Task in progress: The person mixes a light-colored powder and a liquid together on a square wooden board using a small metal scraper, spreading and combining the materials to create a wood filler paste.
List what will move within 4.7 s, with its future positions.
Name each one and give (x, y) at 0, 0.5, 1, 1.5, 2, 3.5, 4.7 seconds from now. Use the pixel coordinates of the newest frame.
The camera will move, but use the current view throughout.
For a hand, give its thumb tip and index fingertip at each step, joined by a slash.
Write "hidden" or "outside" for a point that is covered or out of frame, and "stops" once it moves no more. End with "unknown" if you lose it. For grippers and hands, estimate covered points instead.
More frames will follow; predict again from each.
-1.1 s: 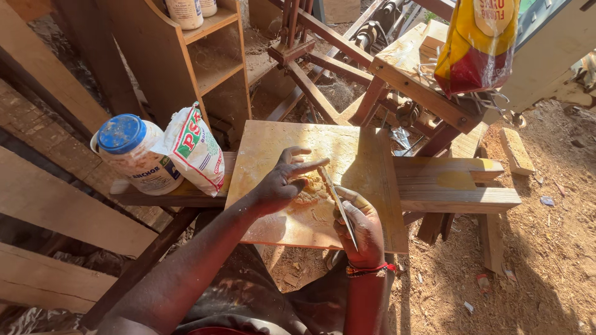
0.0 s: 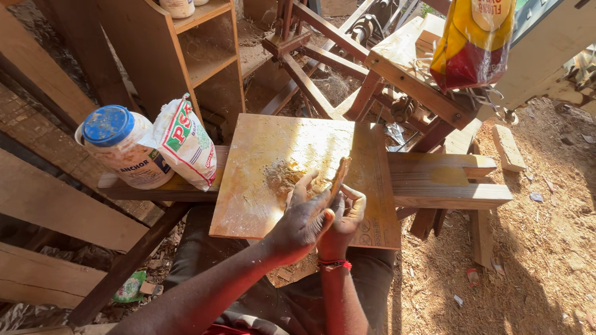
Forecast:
small flat metal scraper: (335, 187) (329, 189) (320, 189) (314, 187) (308, 189) (328, 198) (319, 199)
left hand: (335, 217)/(337, 196) (299, 182)/(316, 176) (281, 158)/(313, 166) (268, 136)/(303, 153) (271, 128)/(314, 151) (310, 203)/(312, 163) (289, 171)/(316, 173)
right hand: (340, 194)/(341, 190) (338, 197)/(337, 191) (329, 200)/(329, 197) (328, 198)/(327, 194) (322, 198)/(322, 194) (336, 198)/(322, 191) (324, 194)/(322, 193)

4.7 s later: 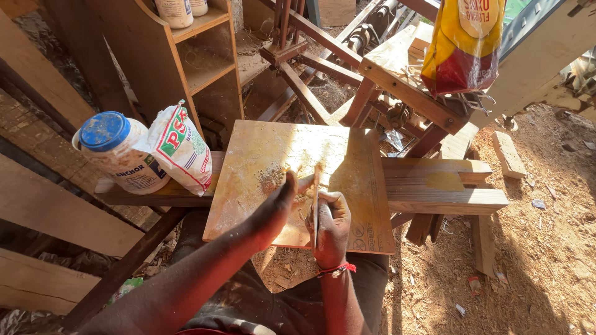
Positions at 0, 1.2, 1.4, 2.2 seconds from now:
left hand: (286, 176)/(315, 179) (302, 216)/(304, 168) (275, 193)/(297, 158) (262, 196)/(280, 170)

